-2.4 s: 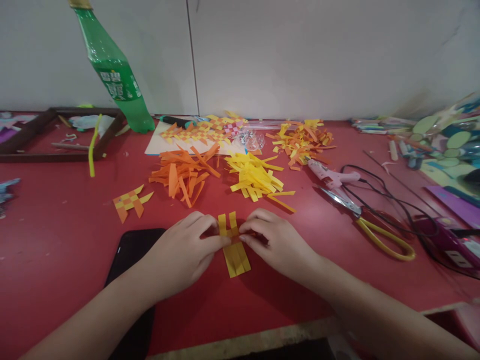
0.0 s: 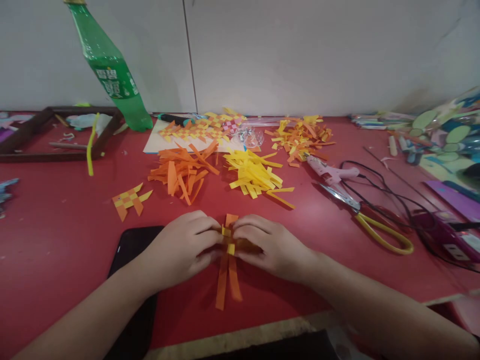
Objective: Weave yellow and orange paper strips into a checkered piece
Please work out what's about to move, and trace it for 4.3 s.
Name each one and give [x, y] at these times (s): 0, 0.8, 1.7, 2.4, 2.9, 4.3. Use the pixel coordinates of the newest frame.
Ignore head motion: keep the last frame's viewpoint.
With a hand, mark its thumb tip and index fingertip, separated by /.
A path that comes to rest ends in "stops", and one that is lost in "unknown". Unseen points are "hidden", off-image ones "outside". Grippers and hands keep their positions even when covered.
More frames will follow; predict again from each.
left hand: [220, 247]/[224, 245] [220, 250]/[226, 254] [226, 255]/[240, 239] [222, 249]/[219, 255] [230, 259]/[229, 254] [235, 269]/[229, 252]
right hand: [237, 251]/[233, 242] [233, 250]/[236, 244] [234, 254]/[234, 242] [237, 246]/[234, 244] [237, 249]/[234, 242] [240, 247]/[227, 222]

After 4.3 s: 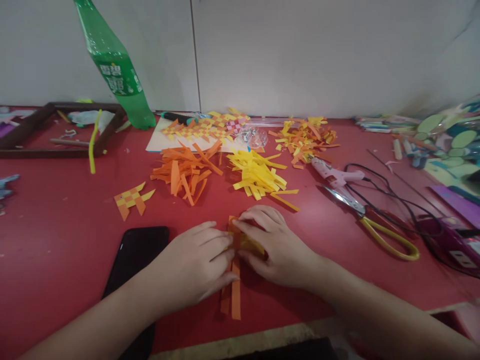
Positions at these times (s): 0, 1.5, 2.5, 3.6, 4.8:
left hand: [238, 272]/[232, 254] [229, 265]/[233, 257] [229, 267]/[234, 260] [237, 263]/[234, 253] [238, 265]/[237, 256]
right hand: [244, 250]/[231, 224] [242, 254]/[237, 235] [241, 248]/[239, 245] [244, 251]/[236, 243] [348, 175]/[333, 170]

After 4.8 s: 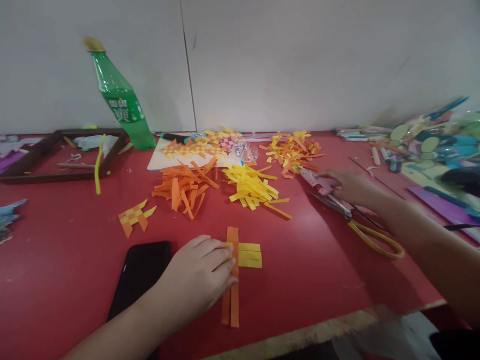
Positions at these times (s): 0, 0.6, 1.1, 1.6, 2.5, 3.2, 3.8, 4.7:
yellow and orange woven paper piece: [235, 260] [236, 260] [238, 260] [243, 281] [243, 281] [243, 281] [243, 281] [238, 261]
pink hot glue gun: [319, 183] [330, 180] [348, 176] [354, 221] [374, 224] [333, 196] [340, 195] [340, 195]
small yellow paper strip: hidden hidden [293, 173] [283, 226] [289, 232] [257, 243] [255, 242] hidden
left hand: [238, 275]/[237, 266] [236, 276]/[236, 265] [232, 275]/[240, 260] [275, 239]/[261, 217] [286, 234]/[279, 238] [237, 248]/[254, 246] [239, 249]/[256, 245] [236, 261]/[230, 257]

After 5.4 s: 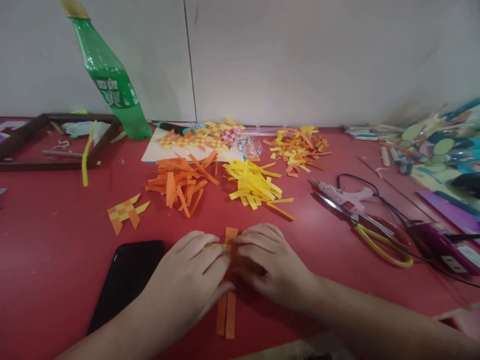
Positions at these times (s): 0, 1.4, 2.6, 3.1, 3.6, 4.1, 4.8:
pink hot glue gun: [343, 197] [343, 197] [343, 197] [340, 197] [315, 211] [273, 233] [270, 233]
right hand: [238, 265]/[237, 258] [238, 264]/[235, 256] [309, 205]/[302, 196] [360, 190]/[343, 186] unknown

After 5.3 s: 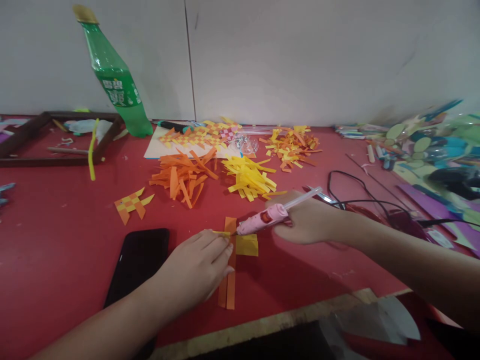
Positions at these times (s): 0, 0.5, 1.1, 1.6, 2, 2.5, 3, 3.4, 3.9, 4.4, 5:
pink hot glue gun: [264, 219] [263, 217] [260, 216] [249, 217] [253, 215] [293, 210] [330, 205] stops
right hand: [280, 222]/[273, 232] [281, 220]/[271, 231] [279, 219]/[274, 227] [266, 221]/[264, 232] [275, 214]/[278, 219] unknown

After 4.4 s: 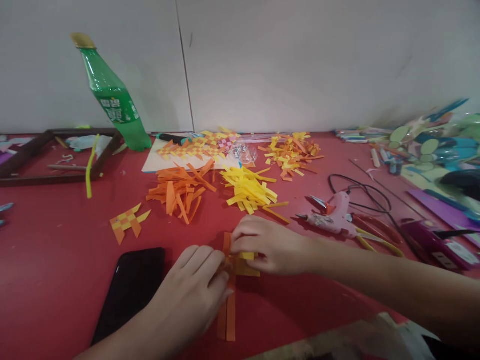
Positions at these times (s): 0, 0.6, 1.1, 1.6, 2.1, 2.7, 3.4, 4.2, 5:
pink hot glue gun: [334, 218] [334, 218] [334, 218] [334, 218] [334, 218] [334, 218] [334, 218] [334, 218] [341, 229]
left hand: [227, 280]/[227, 276] [229, 283]/[227, 275] [231, 282]/[232, 275] [231, 280]/[233, 271] [227, 282]/[231, 275] [229, 282]/[235, 270] [228, 289]/[231, 279] [231, 298]/[243, 272] [239, 318]/[241, 275]
right hand: [243, 255]/[232, 257] [243, 258]/[244, 258] [252, 270]/[239, 262] [248, 263]/[235, 259] [243, 261]/[239, 264] [244, 256]/[237, 263] [261, 271]/[246, 278] [349, 202]/[336, 199] [334, 230]/[316, 222]

